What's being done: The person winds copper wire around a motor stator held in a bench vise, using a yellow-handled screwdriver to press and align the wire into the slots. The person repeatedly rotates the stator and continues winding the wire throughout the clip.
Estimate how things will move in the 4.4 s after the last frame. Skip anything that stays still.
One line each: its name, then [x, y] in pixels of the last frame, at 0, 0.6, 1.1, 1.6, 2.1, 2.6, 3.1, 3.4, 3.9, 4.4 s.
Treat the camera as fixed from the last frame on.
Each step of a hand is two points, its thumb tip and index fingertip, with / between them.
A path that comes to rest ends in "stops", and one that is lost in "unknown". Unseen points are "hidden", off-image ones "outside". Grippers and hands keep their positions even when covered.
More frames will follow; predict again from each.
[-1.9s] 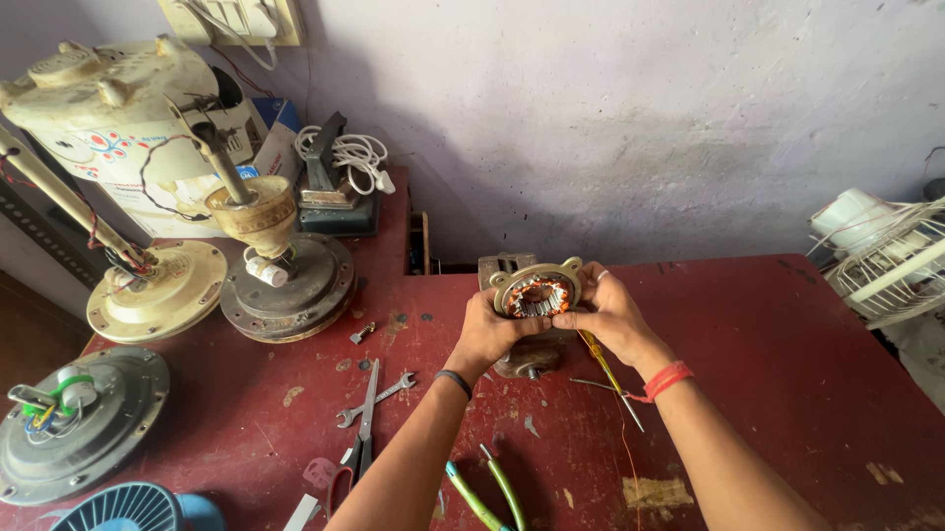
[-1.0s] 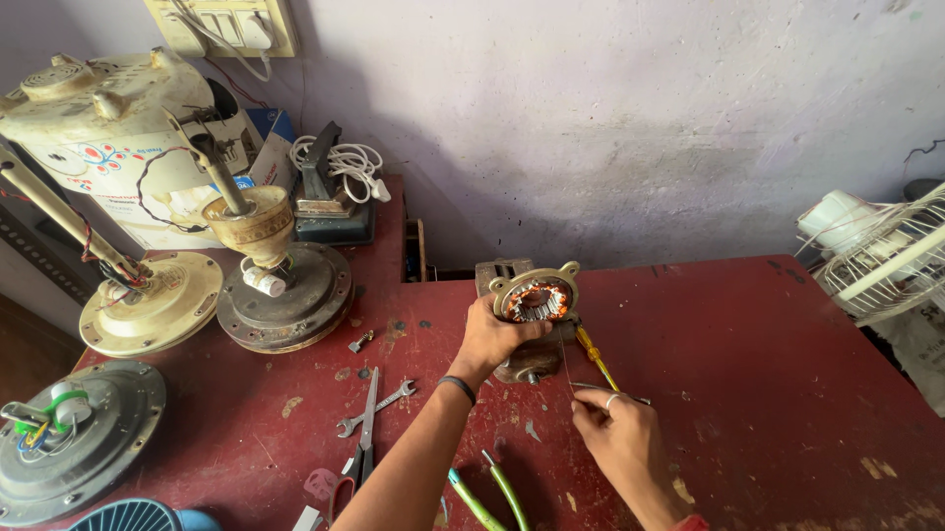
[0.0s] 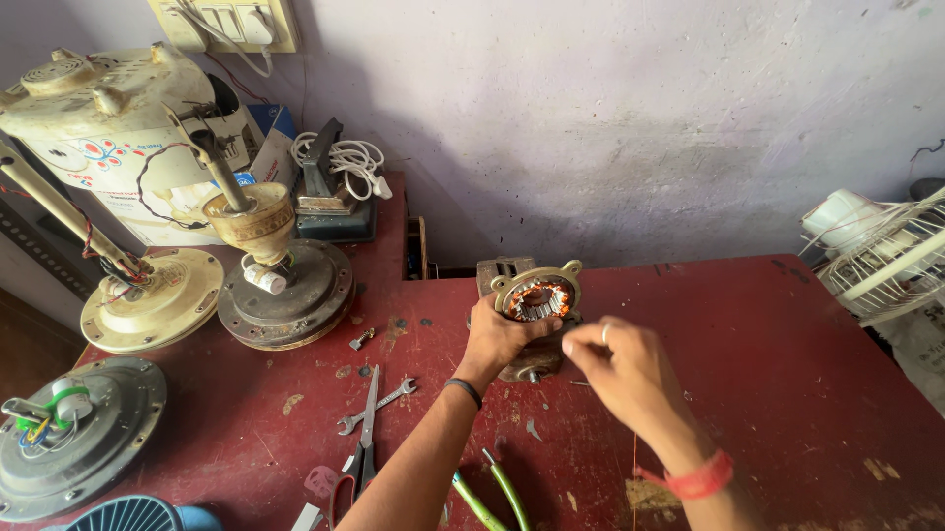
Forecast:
thin copper wire strand: [633, 445] [616, 470] [599, 477] [592, 456] [585, 438] [595, 443] [584, 431] [590, 425] [591, 406] [591, 406]
right hand: [569, 347]/[568, 341] [555, 305]/[564, 303] [562, 324]/[566, 323] [555, 317]/[560, 311] [560, 324]/[564, 318] [570, 326]/[573, 324] [561, 324]/[566, 322] [571, 324]/[574, 324] [556, 317]/[581, 276] [555, 316]/[559, 260]

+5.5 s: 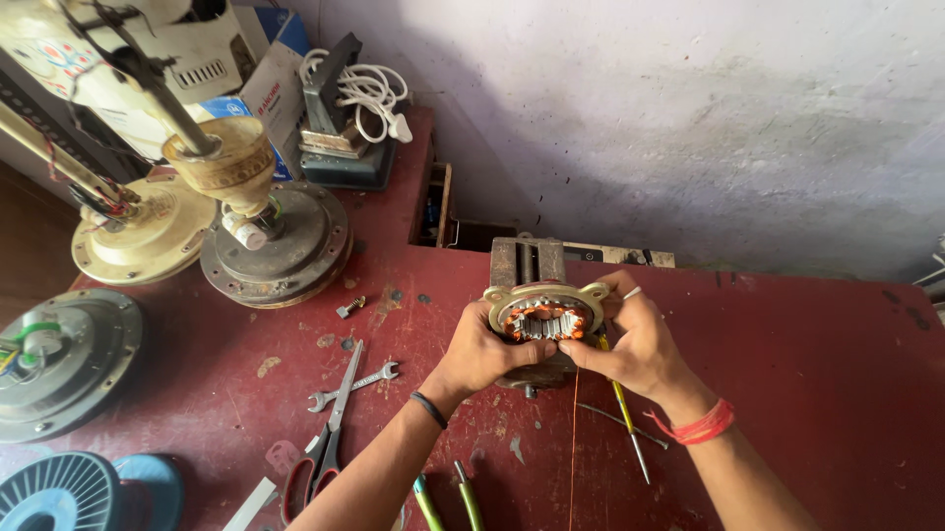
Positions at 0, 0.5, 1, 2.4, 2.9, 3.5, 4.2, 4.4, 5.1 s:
right hand: [569, 347]/[587, 296] [566, 344]/[585, 300] [566, 348]/[598, 306] [561, 345]/[561, 307] [560, 340]/[572, 299] [568, 344]/[572, 315] [573, 344]/[573, 333] [568, 343]/[567, 325] [630, 419]/[631, 418]

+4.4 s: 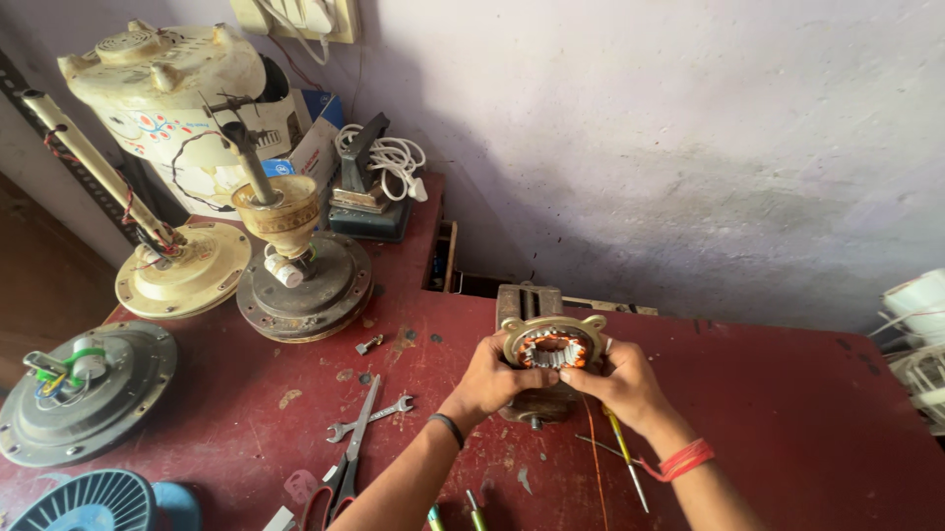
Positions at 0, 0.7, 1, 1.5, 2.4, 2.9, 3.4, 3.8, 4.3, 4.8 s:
thin copper wire strand: [595, 457] [595, 457] [595, 457] [595, 457] [595, 457] [595, 457] [595, 457] [595, 457] [595, 457] [604, 499]
yellow-handled screwdriver: [617, 434] [615, 428] [741, 412] [619, 470] [582, 454] [561, 435] [557, 455] [692, 447] [664, 462] [687, 509]
right hand: [568, 374]/[566, 359] [625, 450]/[626, 450] [654, 420]/[657, 409] [582, 413]/[587, 405] [565, 411]/[572, 408] [567, 401]/[575, 401] [569, 411]/[574, 414] [682, 451]/[684, 451] [656, 467]/[669, 469] [573, 384]/[583, 378]

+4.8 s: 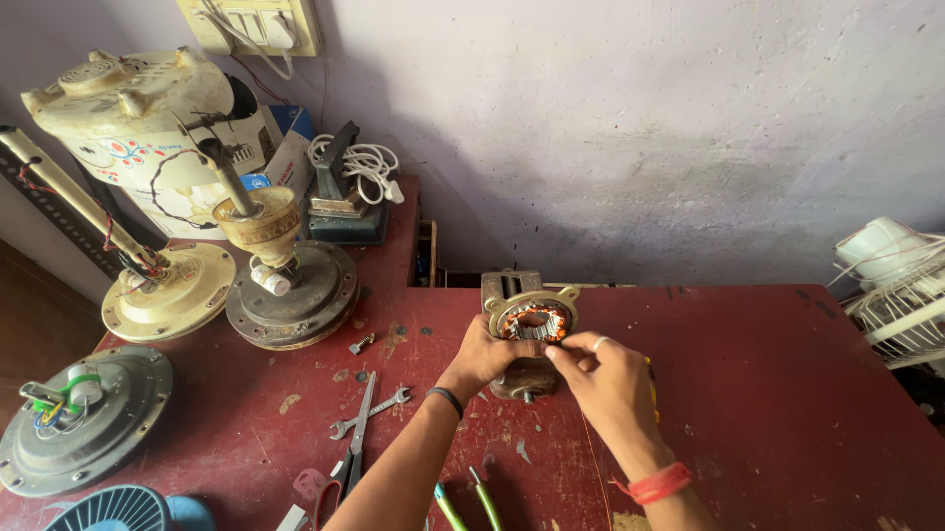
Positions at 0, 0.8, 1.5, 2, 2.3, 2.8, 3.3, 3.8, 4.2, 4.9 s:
thin copper wire strand: [592, 450] [580, 429] [563, 374] [558, 391] [568, 372] [541, 338] [550, 353] [560, 351] [554, 352] [557, 337]
left hand: [543, 348]/[542, 322] [542, 352]/[541, 325] [552, 348]/[520, 278] [555, 343]/[540, 308] [555, 344]/[540, 320] [523, 332]/[527, 319] [538, 341]/[536, 320] [537, 343]/[538, 325] [535, 342]/[536, 322] [515, 337]/[531, 319]
right hand: [556, 353]/[564, 347] outside [557, 385]/[566, 373] [551, 442]/[545, 442] [573, 387]/[572, 378] [546, 333]/[550, 320] [544, 368]/[549, 356] [574, 367]/[571, 361] [555, 368]/[552, 364] [558, 342]/[564, 335]

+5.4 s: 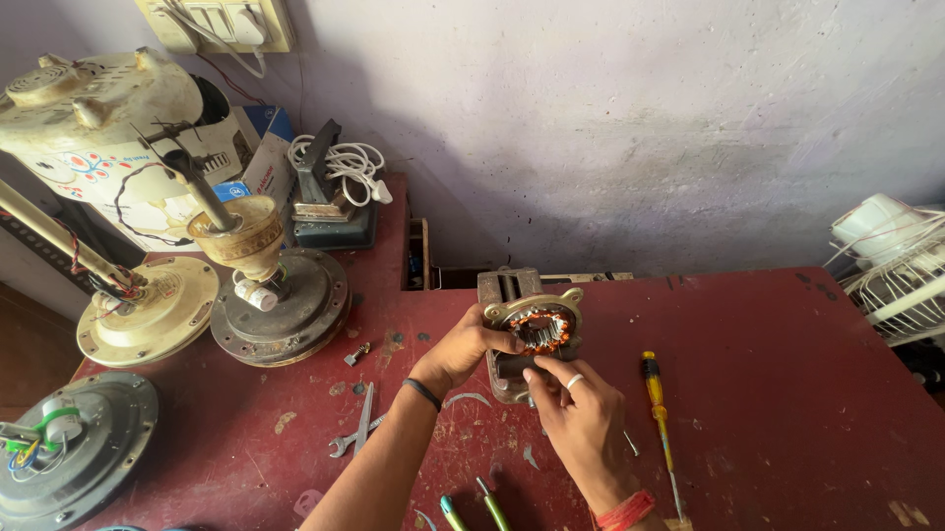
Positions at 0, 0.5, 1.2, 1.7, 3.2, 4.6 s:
thin copper wire strand: [532, 361] [555, 353] [558, 349] [567, 357] [561, 368] [573, 462]
left hand: [516, 348]/[534, 321] [540, 359]/[541, 325] stops
right hand: [533, 374]/[540, 358] [544, 373]/[546, 360] [561, 350]/[563, 353] [574, 367]/[576, 371] [568, 389]/[571, 392] [561, 354]/[566, 364]

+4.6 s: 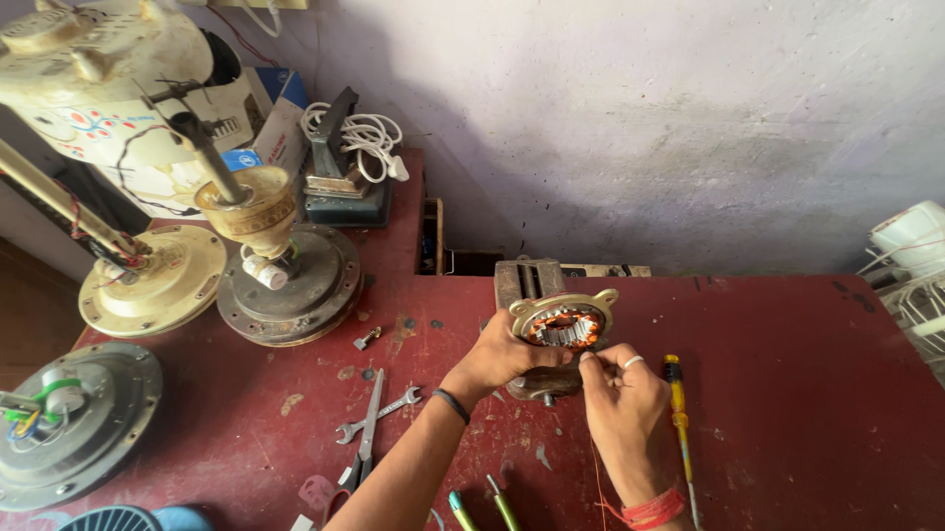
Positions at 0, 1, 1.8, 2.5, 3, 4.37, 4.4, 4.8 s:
thin copper wire strand: [596, 469] [590, 459] [612, 433] [612, 433] [612, 433] [600, 373] [600, 375] [591, 398]
left hand: [568, 358]/[567, 322] [562, 350]/[563, 320] [564, 348]/[563, 324] [563, 345]/[551, 295] [564, 357]/[559, 315] [563, 357]/[565, 322] stops
right hand: [588, 354]/[592, 364] [575, 345]/[606, 338] [578, 345]/[574, 306] [572, 345]/[583, 304] [578, 345]/[587, 305] [605, 390]/[606, 393] [605, 393]/[606, 395] [584, 441]/[594, 440]

